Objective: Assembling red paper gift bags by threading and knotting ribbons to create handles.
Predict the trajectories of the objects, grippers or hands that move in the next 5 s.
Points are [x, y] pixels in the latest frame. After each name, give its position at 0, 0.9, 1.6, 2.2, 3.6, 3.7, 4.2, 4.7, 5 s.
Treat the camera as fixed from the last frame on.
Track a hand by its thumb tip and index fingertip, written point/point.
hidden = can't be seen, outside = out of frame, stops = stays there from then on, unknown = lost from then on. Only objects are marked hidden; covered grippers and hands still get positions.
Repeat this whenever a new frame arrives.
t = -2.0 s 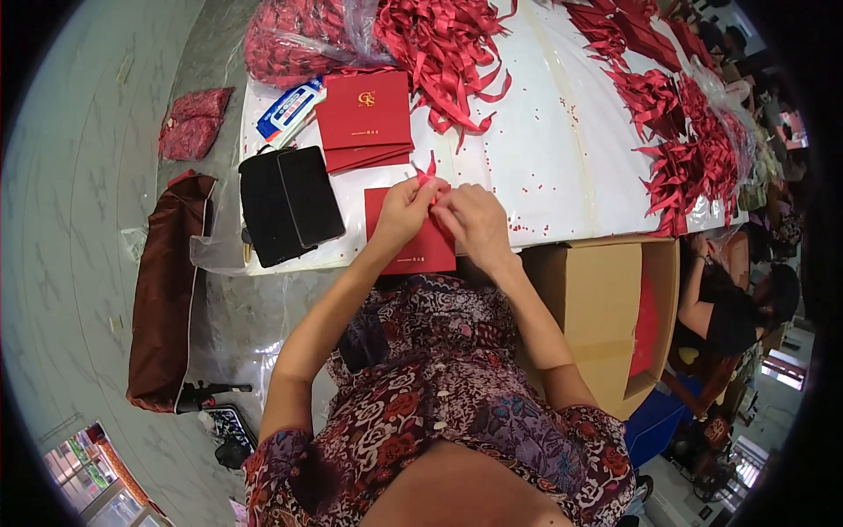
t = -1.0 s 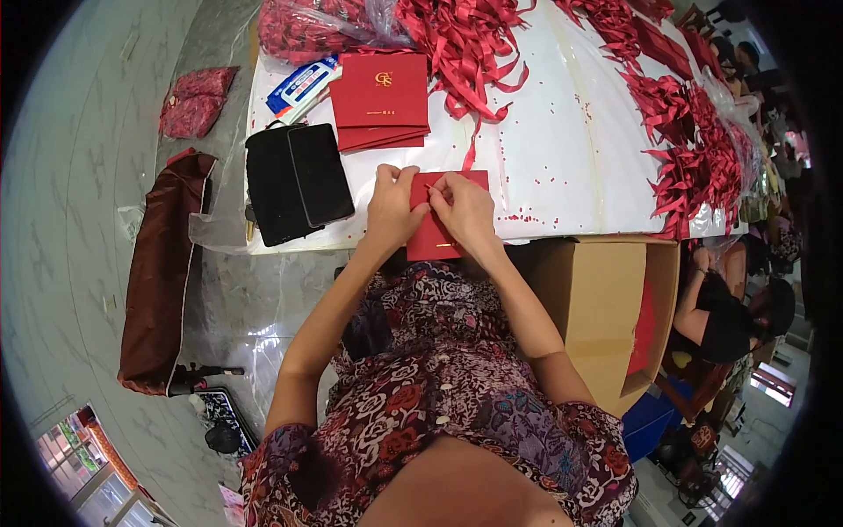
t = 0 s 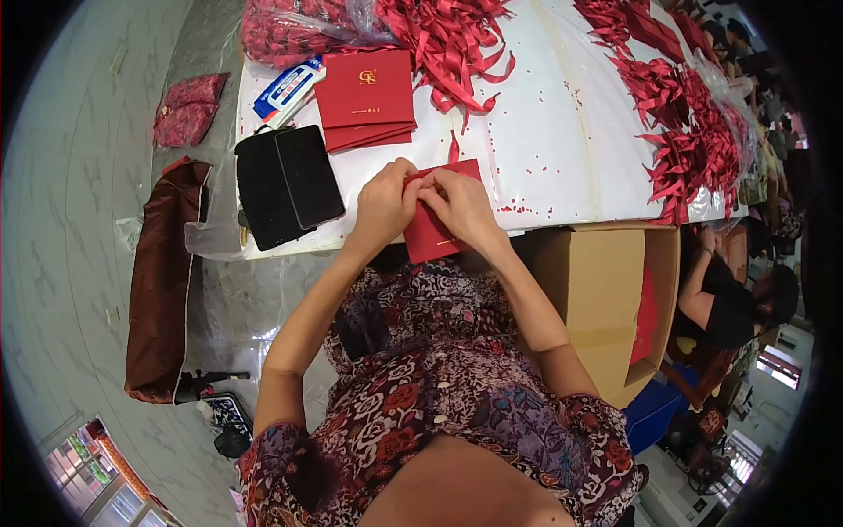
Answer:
red paper gift bag: [440, 213] [428, 222] [421, 232] [427, 230] [398, 196] [406, 196] [428, 211] [434, 217] [434, 219]
red satin ribbon: [421, 179] [435, 230] [433, 225] [448, 221] [440, 153] [423, 134] [427, 134] [426, 133] [421, 137]
red satin ribbon: hidden hidden hidden hidden [477, 107] [473, 109] [486, 113] [500, 162] [508, 180]
left hand: [417, 181]/[411, 174] [427, 187]/[417, 180] [424, 163]/[411, 160] [433, 166]/[429, 163] [397, 221]/[393, 205] [397, 227]/[400, 193] [435, 215]/[435, 178] [438, 190]/[440, 167] [436, 187]/[440, 172]
right hand: [423, 188]/[430, 185] [419, 160]/[421, 165] [443, 162]/[453, 163] [438, 159]/[433, 159] [473, 123]/[468, 119] [478, 124]/[475, 113] [493, 141]/[499, 136] [463, 186]/[468, 185] [453, 186]/[463, 182]

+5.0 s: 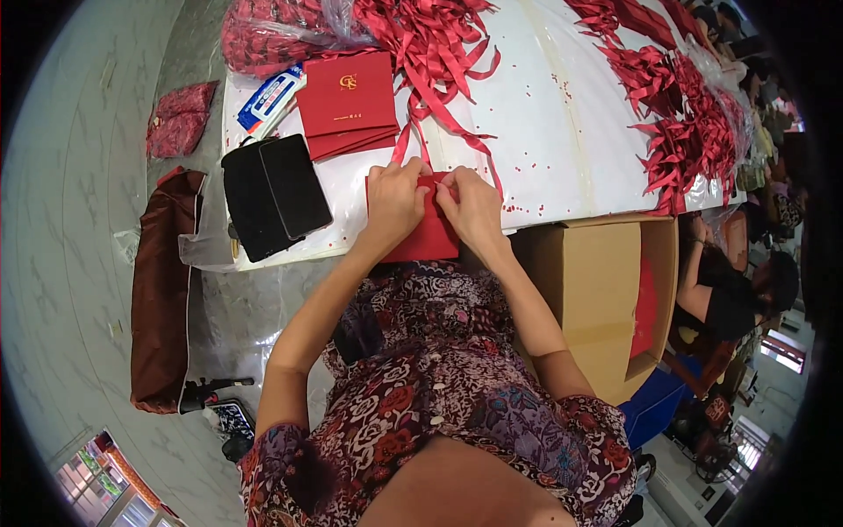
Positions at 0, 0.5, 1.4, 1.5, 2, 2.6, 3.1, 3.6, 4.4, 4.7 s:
red paper gift bag: [421, 221] [421, 224] [403, 226] [399, 219] [404, 213] [411, 210] [419, 218] [429, 224] [428, 230] [429, 233]
red satin ribbon: [404, 140] [402, 143] [398, 149] [389, 145] [393, 139] [390, 143] [403, 145] [404, 151] [421, 158] [420, 154]
red satin ribbon: [495, 178] [491, 168] [454, 197] [453, 186] [467, 171] [437, 167] [476, 201] [425, 199] [438, 217] [438, 220]
left hand: [422, 188]/[425, 174] [421, 189]/[424, 178] [416, 188]/[405, 180] [408, 182]/[397, 172] [411, 175]/[400, 163] [382, 193]/[376, 171] [398, 188]/[397, 175] [408, 188]/[401, 180] [412, 191]/[404, 182] [417, 175]/[406, 165]
right hand: [440, 187]/[449, 183] [436, 182]/[440, 178] [461, 157]/[466, 161] [467, 183]/[477, 185] [497, 152]/[510, 147] [449, 171]/[454, 166] [410, 187]/[421, 189] [422, 176]/[425, 174] [433, 143]/[431, 150] [432, 162]/[448, 169]

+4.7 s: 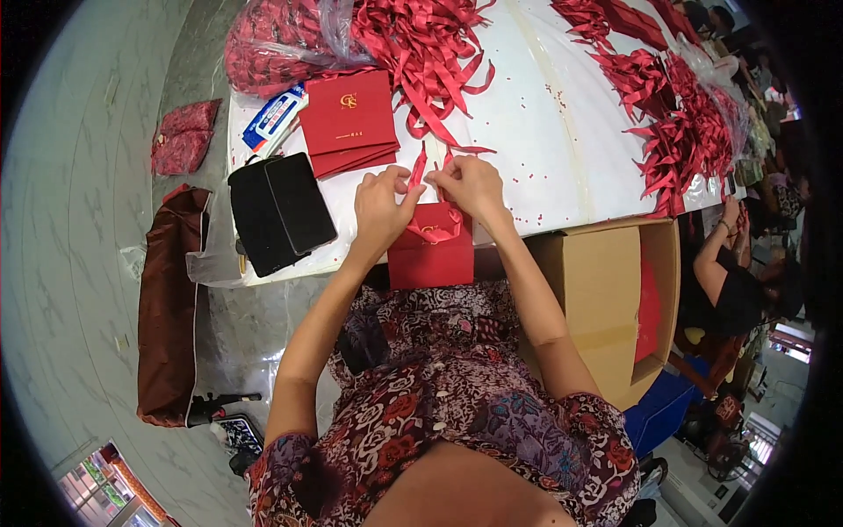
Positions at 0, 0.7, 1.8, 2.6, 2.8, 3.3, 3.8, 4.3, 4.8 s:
red paper gift bag: [431, 245] [431, 240] [460, 194] [539, 89] stops
red paper gift bag: [348, 112] [348, 112] [348, 112] [350, 108] [346, 111] [380, 153] [413, 200] [413, 200] [421, 203]
red satin ribbon: [419, 169] hidden [477, 137] [554, 56] [550, 54] stops
red satin ribbon: [439, 232] [437, 225] [464, 153] [541, 61] stops
red satin ribbon: [447, 138] [447, 138] [447, 138] [447, 138] [447, 138] [451, 137] [431, 157] [490, 193] [497, 248]
left hand: [418, 189]/[407, 180] [422, 177]/[420, 170] [445, 188]/[433, 165] [368, 156]/[359, 125] [365, 160]/[355, 124] [379, 200]/[393, 174] [455, 191]/[454, 182] [461, 202]/[465, 195] [426, 189]/[418, 156]
right hand: [432, 176]/[448, 183] [427, 170]/[431, 169] [503, 190]/[496, 180] [565, 108]/[561, 105] [562, 112]/[575, 109] [489, 138]/[490, 133] [465, 198]/[464, 190] [546, 208]/[552, 207] [462, 195]/[455, 189]

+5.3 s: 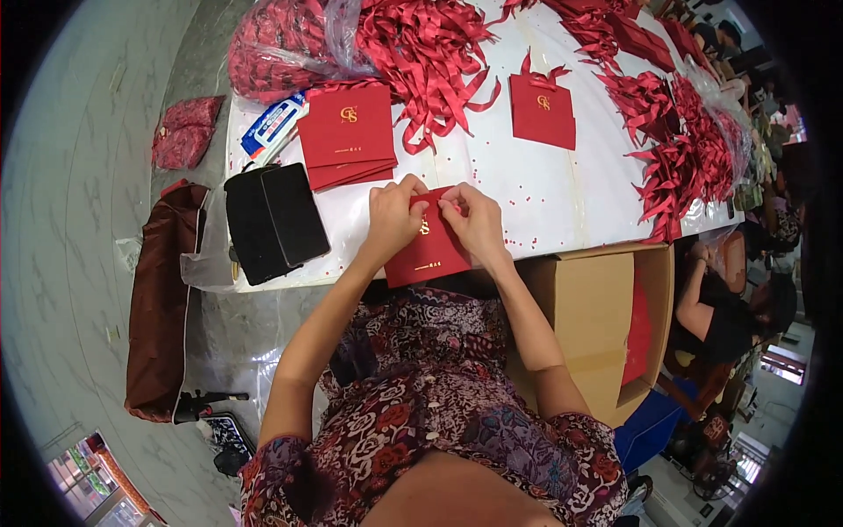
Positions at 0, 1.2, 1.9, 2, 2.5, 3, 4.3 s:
red paper gift bag: [424, 237] [425, 253] [430, 253] [430, 253] [429, 255] [410, 252] [407, 236]
red satin ribbon: [454, 208] [436, 212] [461, 233] [461, 233] [468, 240] [450, 262] [431, 217]
left hand: [425, 205]/[420, 192] [425, 214]/[431, 204] [426, 223]/[430, 209] [427, 223]/[430, 209] [441, 222]/[432, 212] [439, 231]/[437, 225] [438, 236]/[447, 235]
right hand: [443, 203]/[450, 201] [441, 206]/[449, 202] [425, 105]/[434, 109] [435, 106]/[438, 111] [443, 167]/[447, 166] [443, 217]/[442, 219] [445, 197]/[447, 198]

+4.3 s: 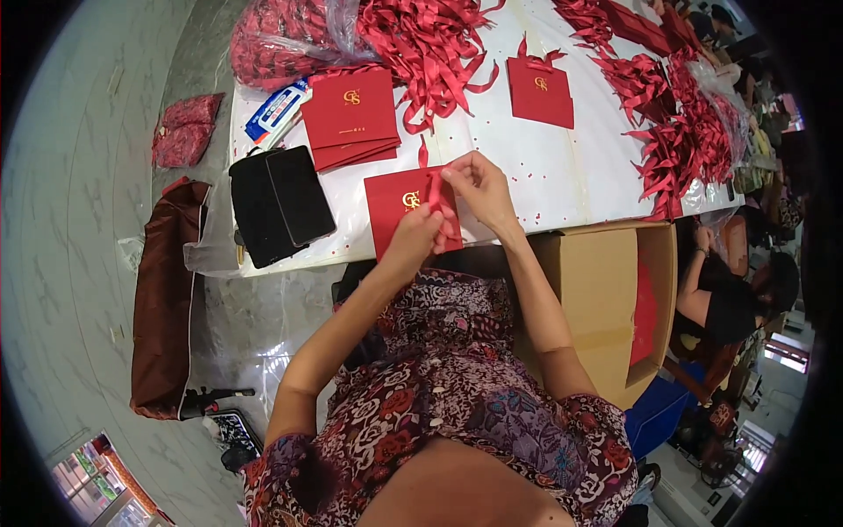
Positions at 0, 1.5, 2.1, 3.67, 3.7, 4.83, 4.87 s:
red paper gift bag: [412, 213] [430, 218] [440, 216] [427, 235] stops
red satin ribbon: [436, 192] [434, 193] [471, 192] [460, 237] [462, 237] [451, 230] [452, 230]
left hand: [443, 214]/[451, 213] [410, 196]/[405, 173] [405, 190]/[404, 182] [422, 202]/[421, 196] [423, 201]/[422, 195] [432, 174]/[426, 173] [432, 174]/[426, 173]
right hand: [448, 175]/[450, 176] [425, 191]/[431, 188] [418, 195]/[426, 191] [428, 193]/[437, 201] [426, 192]/[434, 199] [439, 163]/[439, 164] [439, 162]/[439, 163]

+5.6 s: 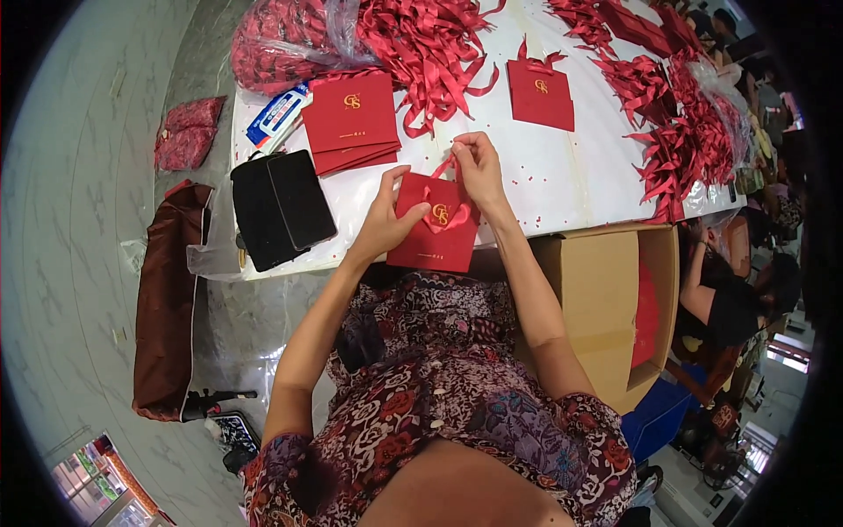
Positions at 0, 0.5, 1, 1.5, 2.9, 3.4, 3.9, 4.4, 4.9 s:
red paper gift bag: [436, 224] [429, 210] [418, 227] [409, 231] [425, 232] [417, 235] [423, 234] [425, 218] [429, 212]
red satin ribbon: [449, 223] [446, 210] [453, 182] [417, 157] [420, 158] [421, 162] [433, 170] [411, 148] [417, 148]
red satin ribbon: hidden hidden hidden [422, 128] [479, 168] [473, 163] [465, 217] [457, 196] [451, 202]
left hand: [431, 209]/[415, 176] [436, 237]/[420, 214] [414, 253]/[406, 237] [415, 265]/[427, 225] [429, 204]/[432, 190] [421, 207]/[428, 195] [440, 214]/[439, 205] [430, 182]/[421, 174] [437, 223]/[441, 217]
right hand: [455, 145]/[454, 143] [460, 135]/[459, 135] [459, 130]/[458, 127] [435, 135]/[434, 128] [444, 197]/[452, 197] [439, 197]/[451, 195] [443, 167]/[446, 178] [461, 209]/[474, 210] [456, 161]/[454, 166]

